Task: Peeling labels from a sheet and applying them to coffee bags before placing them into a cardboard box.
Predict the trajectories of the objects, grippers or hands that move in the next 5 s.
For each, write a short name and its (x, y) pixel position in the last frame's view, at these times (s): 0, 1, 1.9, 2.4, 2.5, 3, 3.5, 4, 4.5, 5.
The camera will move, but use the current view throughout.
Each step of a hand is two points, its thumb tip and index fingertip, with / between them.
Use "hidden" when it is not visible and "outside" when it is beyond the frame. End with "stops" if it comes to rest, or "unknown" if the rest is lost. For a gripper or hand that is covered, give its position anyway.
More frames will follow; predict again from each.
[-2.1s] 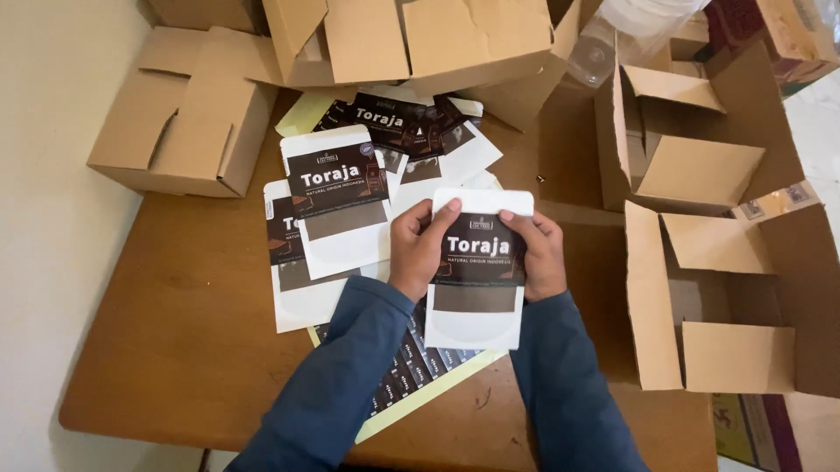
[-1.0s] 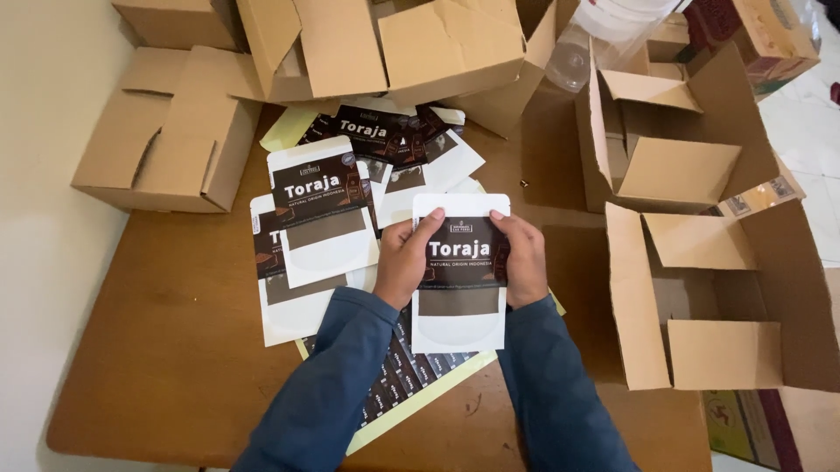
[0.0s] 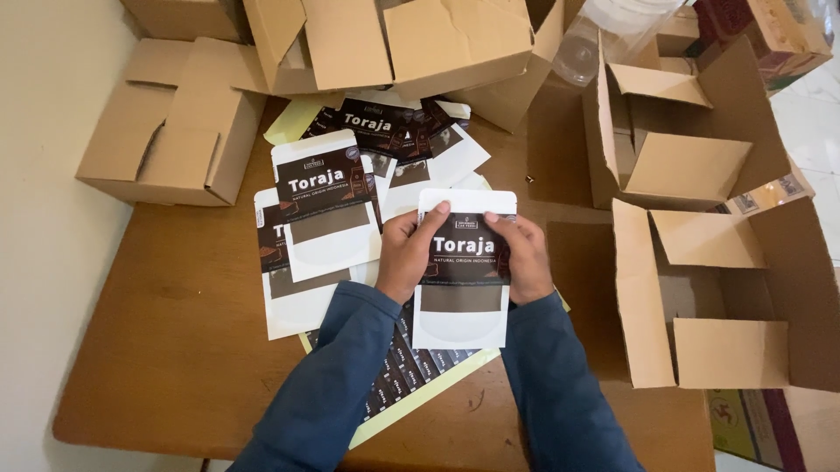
left hand: (450, 205)/(457, 227) (461, 212)/(460, 224) (464, 210)/(460, 227) (474, 213)/(460, 223) (469, 212)/(459, 227) (456, 202)/(458, 221) (454, 205)/(454, 232) (455, 209)/(458, 228) (447, 208)/(457, 230) (469, 217)/(460, 236)
right hand: (483, 212)/(479, 226) (482, 214)/(481, 228) (470, 218)/(477, 232) (466, 220)/(475, 229) (465, 219)/(474, 230) (472, 213)/(479, 227) (470, 214)/(479, 229) (467, 219)/(476, 229) (476, 213)/(483, 227) (470, 218)/(478, 229)

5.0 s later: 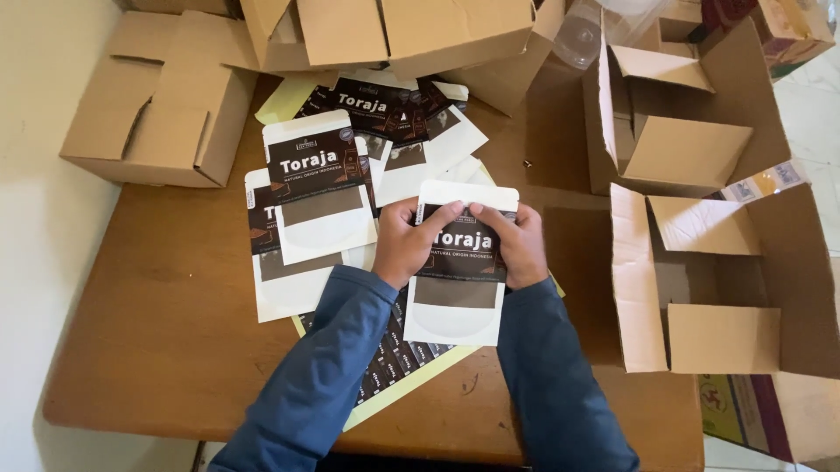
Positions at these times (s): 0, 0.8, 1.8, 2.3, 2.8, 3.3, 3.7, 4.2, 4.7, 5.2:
left hand: (465, 201)/(456, 221) (471, 200)/(461, 216) (457, 195)/(456, 205) (462, 194)/(456, 211) (459, 195)/(455, 215) (466, 197)/(460, 209) (470, 200)/(461, 211) (461, 193)/(456, 205) (446, 188)/(452, 220) (467, 202)/(458, 221)

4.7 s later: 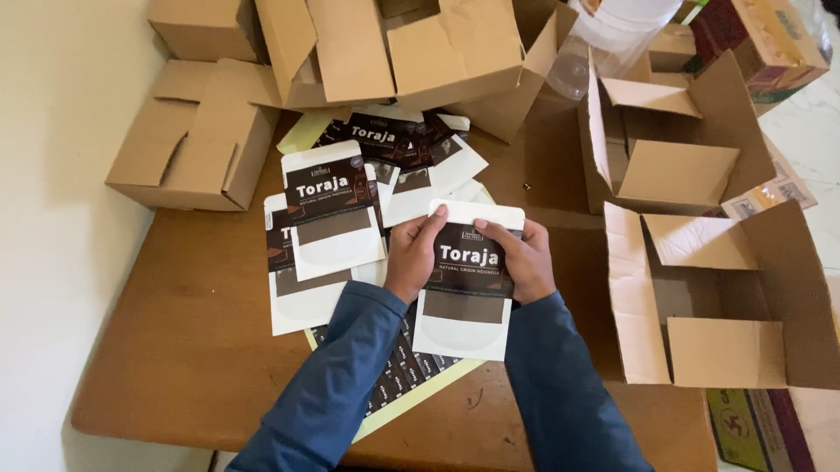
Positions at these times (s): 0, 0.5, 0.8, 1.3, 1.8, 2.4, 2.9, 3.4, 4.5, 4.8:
left hand: (448, 209)/(455, 239) (468, 222)/(460, 239) (469, 222)/(462, 235) (466, 220)/(461, 240) (456, 216)/(456, 244) (457, 212)/(454, 239) (454, 207)/(453, 234) (461, 211)/(457, 243) (459, 217)/(461, 223) (453, 210)/(465, 227)
right hand: (472, 221)/(480, 232) (472, 222)/(482, 229) (469, 226)/(480, 233) (475, 220)/(483, 225) (487, 220)/(491, 226) (493, 219)/(496, 225) (501, 216)/(501, 218) (476, 222)/(485, 235) (481, 215)/(489, 234) (485, 220)/(493, 236)

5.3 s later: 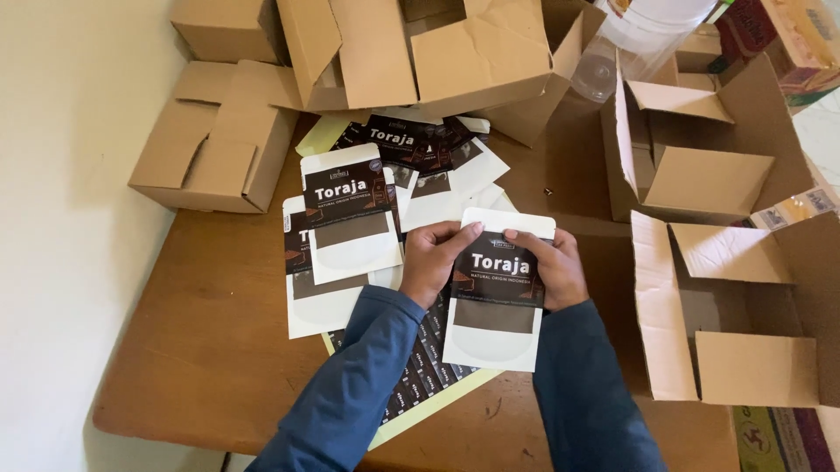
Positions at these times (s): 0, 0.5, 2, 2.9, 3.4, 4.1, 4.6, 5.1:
white coffee pouch with dark Toraja label: (499, 290) (499, 295) (502, 282) (502, 274) (503, 269) (502, 271) (505, 264) (497, 265)
left hand: (486, 226)/(484, 232) (497, 234)/(490, 238) (513, 219)/(502, 234) (487, 206)/(493, 225) (505, 211)/(497, 217) (511, 214)/(497, 222) (522, 226)/(503, 226) (475, 193)/(487, 232)
right hand: (505, 229)/(513, 239) (494, 234)/(505, 239) (510, 223)/(521, 232) (530, 219)/(533, 227) (522, 215)/(526, 226) (534, 212)/(530, 233) (521, 210)/(520, 230) (504, 214)/(509, 232)

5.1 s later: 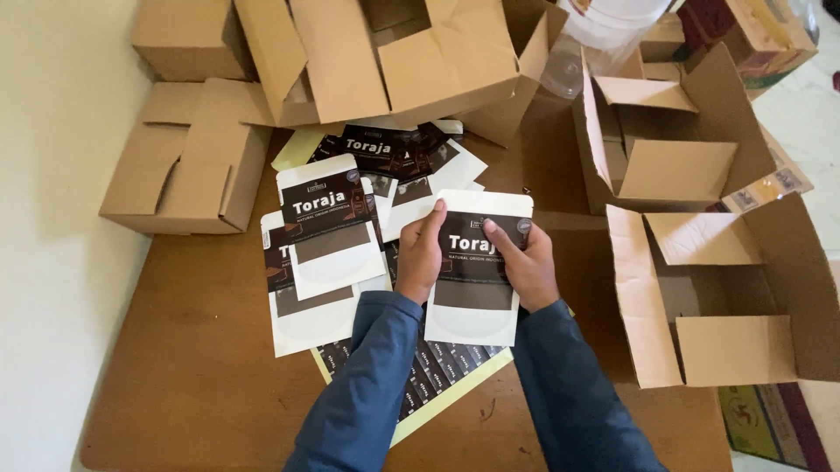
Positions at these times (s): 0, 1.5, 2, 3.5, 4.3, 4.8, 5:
white coffee pouch with dark Toraja label: (476, 269) (479, 253) (477, 253) (480, 248) (479, 246) stops
left hand: (450, 199)/(465, 237) (452, 212)/(456, 226) (461, 204)/(467, 225) (490, 228)/(473, 235) (459, 207)/(470, 232) (458, 203)/(462, 230) (488, 228)/(468, 236)
right hand: (480, 217)/(487, 235) (508, 209)/(495, 226) (482, 221)/(489, 229) (495, 209)/(494, 228) (490, 214)/(489, 225) (475, 224)/(488, 235) (486, 216)/(490, 230)

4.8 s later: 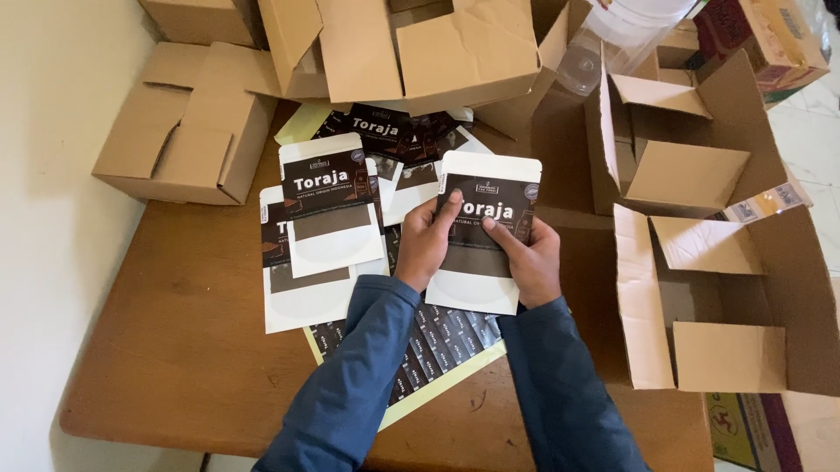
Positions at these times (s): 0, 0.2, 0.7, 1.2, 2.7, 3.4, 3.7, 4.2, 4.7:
white coffee pouch with dark Toraja label: (482, 232) (484, 230) (484, 222) (488, 216) (492, 207) (495, 200) (498, 196) stops
left hand: (466, 189)/(467, 217) (495, 217)/(473, 224) (499, 215)/(475, 224) (452, 200)/(458, 226) (459, 199)/(458, 233) (474, 202)/(471, 225) (477, 208)/(465, 237) (506, 218)/(482, 232) (461, 204)/(461, 239)
right hand: (481, 213)/(492, 225) (492, 205)/(495, 220) (481, 215)/(491, 228) (514, 201)/(520, 215) (507, 198)/(499, 217) (499, 208)/(502, 218) (511, 187)/(515, 206) (517, 203)/(511, 211) (511, 201)/(506, 218)

